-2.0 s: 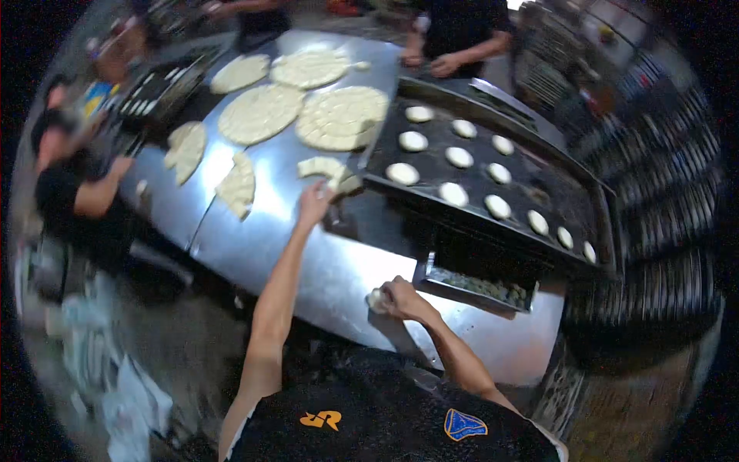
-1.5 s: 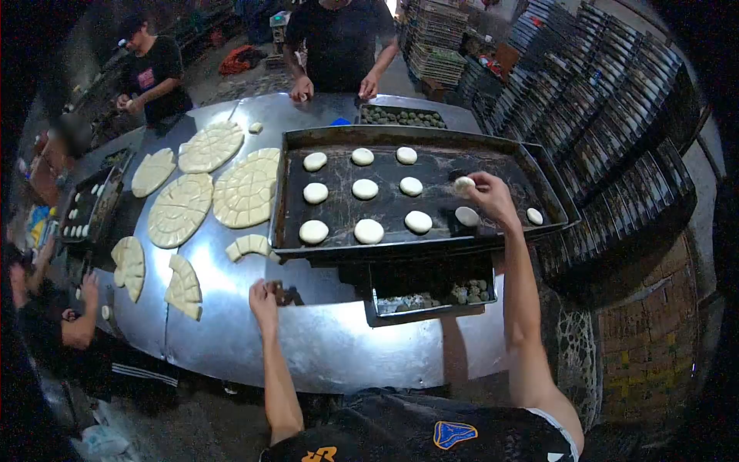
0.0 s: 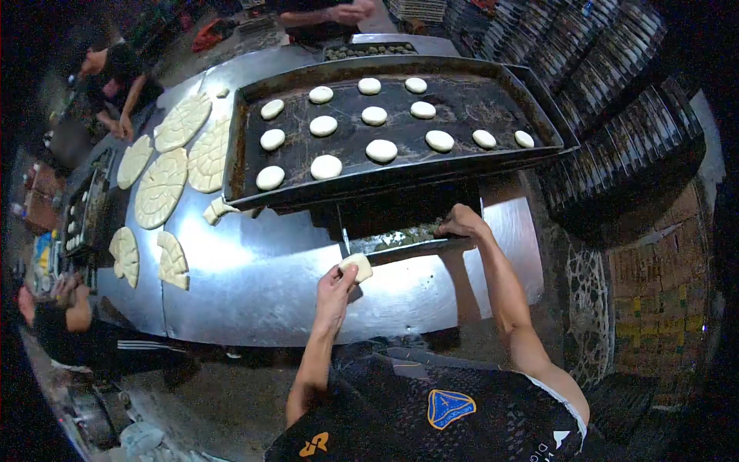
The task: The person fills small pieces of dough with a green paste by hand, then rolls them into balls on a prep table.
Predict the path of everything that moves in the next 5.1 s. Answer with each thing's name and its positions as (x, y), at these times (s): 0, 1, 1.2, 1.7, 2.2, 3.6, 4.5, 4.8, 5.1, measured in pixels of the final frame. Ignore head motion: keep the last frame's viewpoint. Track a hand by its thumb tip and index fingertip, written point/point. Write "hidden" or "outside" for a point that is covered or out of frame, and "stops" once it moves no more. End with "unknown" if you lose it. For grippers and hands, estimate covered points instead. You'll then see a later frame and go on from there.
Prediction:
pale dough piece: (357, 268) (361, 247) (357, 260) (326, 267) (289, 280) (337, 299) (465, 112) stops
pale dough piece: hidden (244, 214) (244, 214) (244, 214) (244, 214) hidden (266, 282) (373, 279) (380, 286)
left hand: (354, 267)/(356, 263) (362, 254)/(359, 234) (353, 267)/(351, 242) (316, 266)/(325, 255) (282, 271)/(294, 260) (250, 207)/(248, 219) (267, 285)/(253, 272) (382, 287)/(374, 265) (380, 288)/(378, 285)
right hand: (440, 233)/(451, 226) (368, 251)/(359, 237) (366, 255)/(359, 241) (331, 276)/(325, 260) (300, 282)/(294, 270) (338, 304)/(339, 289) (467, 118)/(465, 113) (386, 249)/(377, 267) (386, 253)/(391, 261)

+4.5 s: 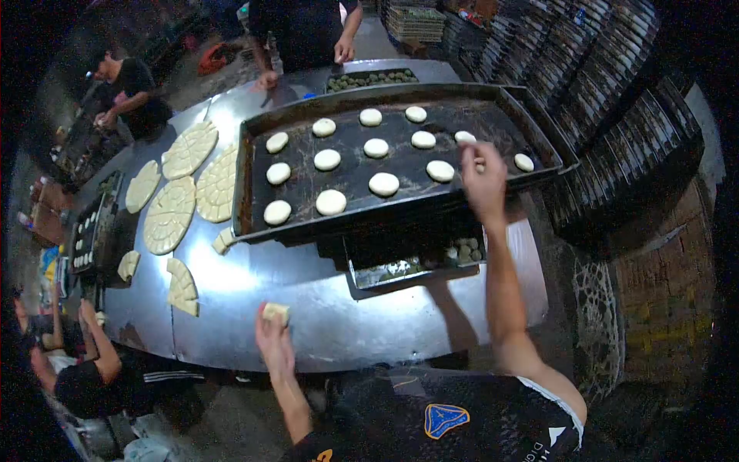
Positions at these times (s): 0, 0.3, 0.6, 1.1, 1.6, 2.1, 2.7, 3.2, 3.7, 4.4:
pale dough piece: (275, 313) (377, 309) (385, 315) (364, 304) (366, 300) (362, 293) (338, 307) (302, 315) (323, 321) (323, 316)
green paste ball: hidden hidden hidden hidden (370, 292) (361, 292) (336, 306) hidden hidden hidden
left hand: (276, 315)/(262, 302) (386, 316)/(379, 296) (385, 317)/(383, 314) (357, 300)/(364, 298) (360, 294)/(369, 291) (361, 296)/(364, 284) (328, 307)/(341, 290) (290, 316)/(298, 303) (253, 339)/(253, 324) (224, 325)/(229, 318)
right hand: (465, 151)/(462, 145) (390, 280)/(382, 297) (390, 283)/(395, 291) (454, 254)/(466, 249) (380, 307)/(377, 278) (371, 301)/(358, 288) (349, 311)/(339, 297) (306, 319)/(301, 310) (318, 320)/(320, 316) (309, 295)/(308, 292)

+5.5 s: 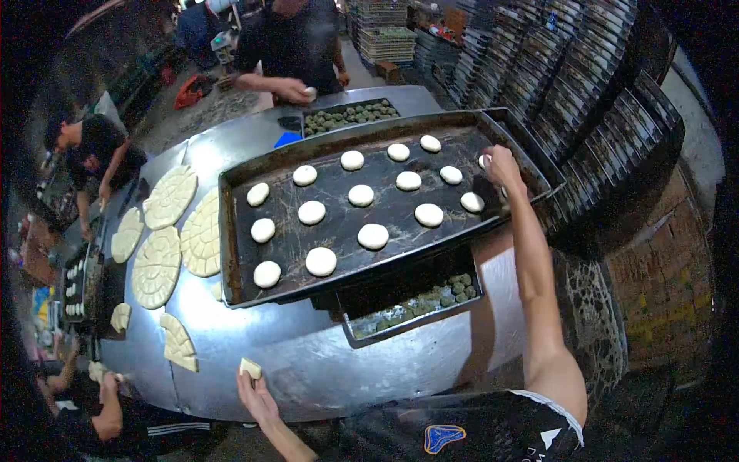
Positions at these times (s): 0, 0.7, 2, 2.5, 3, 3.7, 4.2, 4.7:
pale dough piece: (486, 162) (494, 184) hidden hidden hidden hidden hidden hidden
pale dough piece: (249, 368) (380, 356) (374, 326) (391, 320) (368, 340) (325, 366) (326, 369) (325, 337)
left hand: (242, 374)/(243, 366) (386, 361)/(380, 350) (367, 330)/(376, 324) (391, 329)/(384, 309) (354, 344)/(371, 332) (309, 359)/(313, 354) (248, 390)/(249, 375) (250, 430)/(252, 421)
right hand: (487, 166)/(485, 162) (386, 320)/(385, 341) (393, 344)/(389, 320) (397, 329)/(392, 318) (377, 342)/(371, 333) (327, 370)/(323, 364) (328, 370)/(325, 367) (284, 368)/(284, 352)

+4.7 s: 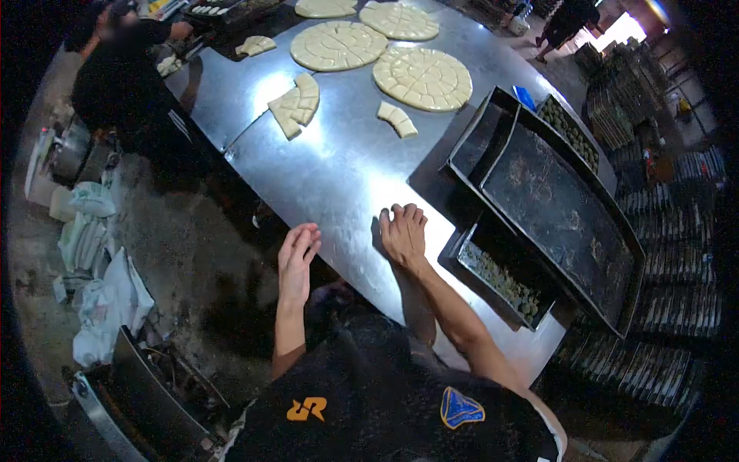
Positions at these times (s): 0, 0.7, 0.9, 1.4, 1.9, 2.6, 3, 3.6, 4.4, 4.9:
pale dough piece: (447, 232) (515, 197) (503, 193) stops
pale dough piece: (386, 111) (386, 111) (386, 111) (386, 111) (386, 111) (386, 111) (386, 111) (378, 155) (440, 263) (479, 271)
left hand: (304, 229)/(313, 223) (338, 229)/(341, 226) (381, 212)/(377, 199) (399, 178)/(399, 163) (391, 180)/(392, 172) (391, 174)/(390, 170) (382, 122)/(376, 118) (371, 149)/(372, 150) (441, 257)/(441, 257) (476, 261)/(477, 268)
right hand: (384, 216)/(396, 206) (517, 204)/(524, 195) (506, 200)/(508, 196) (373, 250)/(367, 234) (374, 251)/(373, 234) (369, 248)/(368, 229) (402, 251)/(399, 237) (407, 219)/(409, 211) (536, 309)/(538, 309) (505, 288)/(515, 279)

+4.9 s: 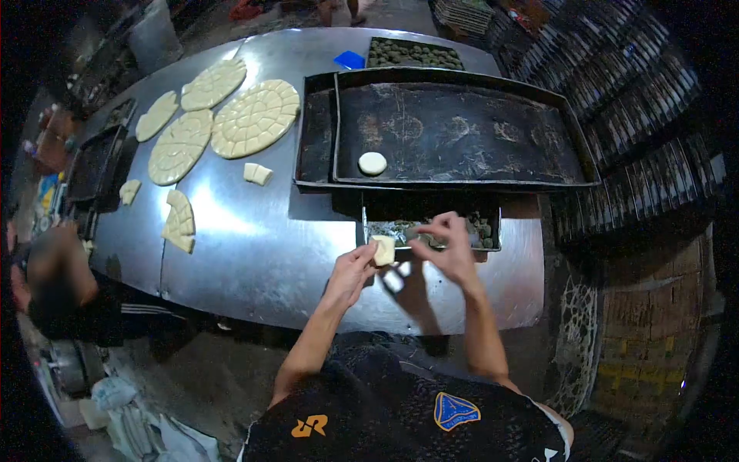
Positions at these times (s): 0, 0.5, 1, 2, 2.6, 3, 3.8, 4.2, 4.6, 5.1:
pale dough piece: (382, 249) (368, 248) (357, 265) (299, 280) (310, 283) (312, 263) (422, 161) stops
pale dough piece: (251, 172) (251, 172) (251, 172) (251, 172) (251, 172) (251, 172) (230, 206) (337, 249) (358, 285) (354, 279)
green paste ball: (412, 236) (369, 247) (359, 261) hidden hidden hidden hidden hidden hidden hidden
left hand: (372, 244)/(383, 247) (361, 247)/(371, 240) (350, 266)/(354, 249) (294, 277)/(298, 266) (236, 321)/(237, 310) (231, 231)/(232, 224) (231, 199)/(220, 194) (329, 254)/(328, 244) (355, 287)/(356, 282) (348, 275)/(355, 271)
right hand: (415, 248)/(419, 232) (375, 267)/(372, 242) (369, 260)/(365, 243) (303, 282)/(299, 271) (289, 240)/(297, 226) (312, 271)/(315, 261) (418, 168)/(424, 162) (336, 257)/(334, 243) (390, 265)/(389, 257) (469, 214)/(481, 211)

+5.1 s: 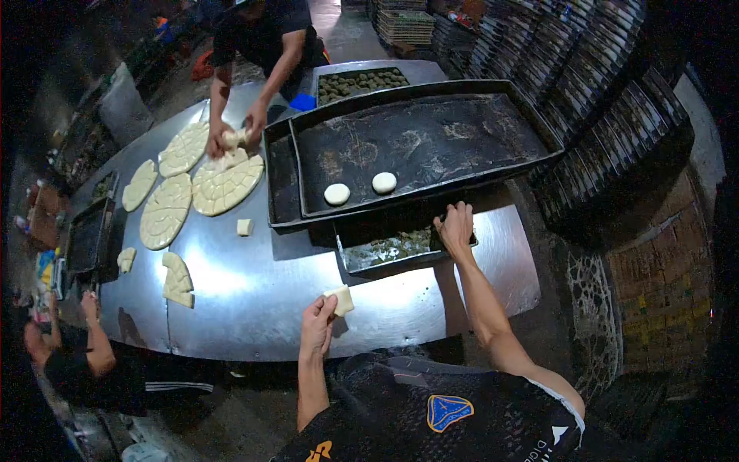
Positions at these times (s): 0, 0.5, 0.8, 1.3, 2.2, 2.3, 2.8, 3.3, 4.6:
pale dough piece: (339, 301) (361, 276) (351, 265) (346, 275) (343, 271) (352, 267) (357, 257) (384, 224) (325, 256)
green paste ball: hidden (378, 257) (366, 262) (346, 272) (343, 268) (353, 262) (358, 255) hidden hidden
left hand: (331, 298)/(339, 294) (348, 270)/(359, 271) (353, 266)/(357, 262) (339, 272)/(345, 270) (334, 268)/(344, 266) (343, 262)/(353, 261) (355, 255)/(360, 252) (385, 222)/(390, 218) (316, 254)/(327, 244)
right hand: (438, 218)/(450, 212) (381, 266)/(377, 250) (364, 279)/(359, 255) (432, 233)/(431, 227) (411, 227)/(411, 226) (404, 228)/(403, 227) (382, 245)/(380, 238) (394, 232)/(392, 213) (334, 257)/(331, 247)

